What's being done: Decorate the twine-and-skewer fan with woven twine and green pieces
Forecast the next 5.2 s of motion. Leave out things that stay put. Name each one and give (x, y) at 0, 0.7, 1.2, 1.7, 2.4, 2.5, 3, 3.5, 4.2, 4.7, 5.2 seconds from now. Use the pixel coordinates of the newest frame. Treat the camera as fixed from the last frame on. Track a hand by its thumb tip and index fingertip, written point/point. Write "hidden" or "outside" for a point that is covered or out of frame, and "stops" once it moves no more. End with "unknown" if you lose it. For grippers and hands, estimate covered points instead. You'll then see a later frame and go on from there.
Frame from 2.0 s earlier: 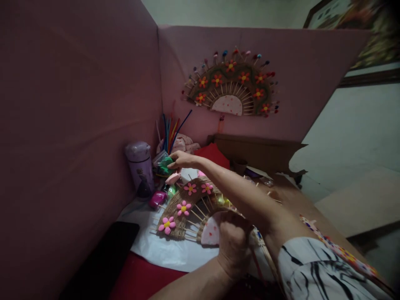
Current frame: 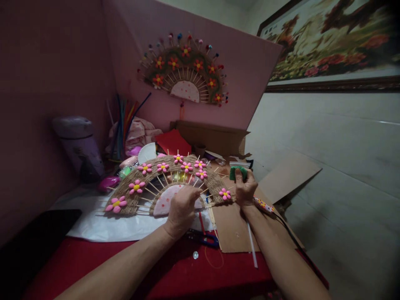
left hand: (198, 194)/(202, 196) (204, 197)/(199, 201) (203, 196)/(201, 200) (202, 196)/(203, 198) (201, 195)/(201, 198) (196, 192)/(201, 194) (177, 163)/(176, 168) (165, 152)/(163, 158) (154, 147)/(157, 147) (156, 152)/(161, 153) unknown

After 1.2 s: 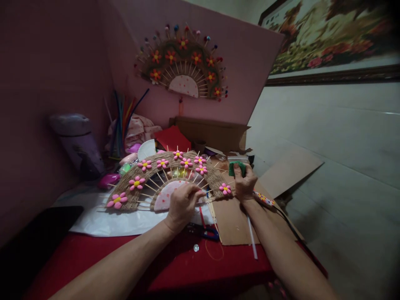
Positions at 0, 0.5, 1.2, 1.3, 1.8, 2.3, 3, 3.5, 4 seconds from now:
white fan-shaped paper piece: (147, 149) (147, 149) (147, 149) (147, 149) (147, 149) (147, 149) (142, 156) (147, 154) (147, 154)
left hand: (203, 191)/(200, 195) (202, 191)/(202, 193) (201, 189)/(201, 193) (196, 187)/(200, 189) (176, 159)/(175, 164) (164, 149)/(163, 155) (153, 143)/(155, 143) (155, 148)/(160, 150) unknown
right hand: (235, 165)/(235, 168) (235, 165)/(235, 168) (236, 165)/(242, 166) (237, 165)/(243, 164) (237, 165)/(238, 161) (235, 165)/(236, 162) (233, 167)/(234, 164) (231, 167)/(232, 164) (230, 166)/(231, 164)

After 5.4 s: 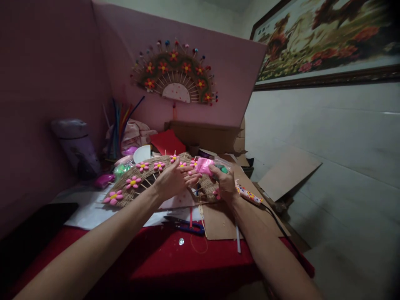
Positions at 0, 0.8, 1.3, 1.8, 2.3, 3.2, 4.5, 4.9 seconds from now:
small bag of dark green clay: (222, 169) (209, 179) stops
small bag of bright pink clay: (204, 166) (192, 182) (184, 181) (184, 181) (184, 183) (186, 185) (184, 193) (181, 182)
left hand: (182, 157)/(195, 167) (196, 189)/(194, 173) (189, 184)/(186, 172) (184, 182)/(185, 172) (181, 182)/(185, 174) (194, 189)/(191, 176) (189, 180)/(187, 187) (188, 179)/(185, 179)
right hand: (210, 165)/(211, 171) (200, 173)/(198, 179) (195, 178)/(196, 186) (194, 179)/(196, 189) (193, 181)/(194, 186) (195, 181)/(198, 185) (192, 186)/(195, 190) (194, 181)/(196, 186)

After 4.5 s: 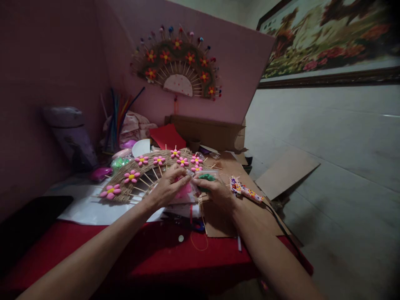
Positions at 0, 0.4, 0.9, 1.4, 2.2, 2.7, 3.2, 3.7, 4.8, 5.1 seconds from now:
small bag of dark green clay: (208, 178) (210, 177) (202, 184) (198, 191) (200, 190) (209, 179) (207, 180) (208, 182) (211, 175) (210, 176)
small bag of bright pink clay: (186, 189) (184, 177) (188, 173) (187, 173) (185, 171) (191, 175) (192, 180) (192, 179) (183, 176) (183, 175)
left hand: (190, 175)/(188, 183) (190, 174)/(186, 175) (192, 179)/(190, 186) (189, 184)/(191, 189) (188, 188)/(187, 197) (187, 176)/(190, 178) (191, 180)/(190, 178) (190, 180)/(192, 178) (195, 182)/(189, 171) (195, 182)/(189, 171)
right hand: (194, 181)/(196, 186) (196, 177)/(198, 182) (193, 183)/(193, 183) (194, 184)/(192, 185) (198, 182)/(196, 183) (200, 176)/(202, 183) (195, 178)/(198, 185) (196, 179)/(197, 184) (195, 176)/(196, 175) (195, 179)/(193, 174)

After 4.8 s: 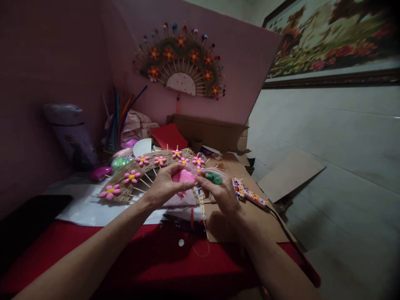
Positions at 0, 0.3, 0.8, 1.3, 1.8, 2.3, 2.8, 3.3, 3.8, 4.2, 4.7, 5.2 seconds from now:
small bag of bright pink clay: (184, 178) (184, 176) (184, 181) (186, 188) (188, 184) (190, 189) (189, 192) (190, 189) (189, 195) stops
left hand: (197, 184)/(191, 173) (197, 184)/(191, 172) (197, 184)/(192, 177) (196, 181)/(194, 179) (192, 174)/(192, 172) (194, 176)/(192, 177) (194, 178)/(192, 180) (193, 176)/(191, 177) (195, 180)/(193, 182) stops
right hand: (198, 178)/(198, 177) (197, 181)/(195, 175) (195, 184)/(190, 179) (197, 178)/(200, 183) (200, 174)/(202, 183) (198, 177)/(200, 180) (198, 179)/(200, 184) (200, 177)/(201, 181) (195, 182)/(197, 185) (193, 183)/(197, 187) (197, 179)/(199, 184) (194, 181)/(198, 187)

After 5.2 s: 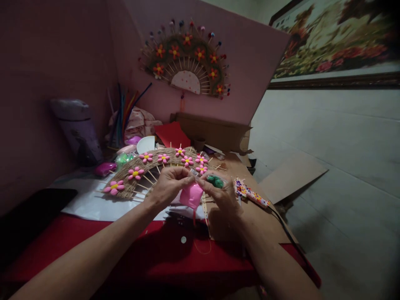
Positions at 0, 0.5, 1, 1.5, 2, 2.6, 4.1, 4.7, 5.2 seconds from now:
small bag of bright pink clay: (191, 193) (190, 188) (190, 192) (192, 193) (196, 190) (195, 193) (184, 175) (130, 135) (130, 135)
left hand: (198, 177)/(196, 181) (196, 173)/(194, 176) (197, 178)/(196, 180) (200, 181)/(197, 182) (196, 175)/(195, 178) (197, 177)/(198, 179) (186, 162)/(184, 164) (164, 135)/(162, 138) (211, 183)/(205, 187)
right hand: (198, 180)/(202, 186) (202, 175)/(205, 182) (199, 179)/(202, 183) (200, 179)/(202, 183) (204, 176)/(206, 181) (202, 179)/(204, 183) (207, 173)/(207, 181) (205, 173)/(207, 180) (204, 179)/(208, 158)

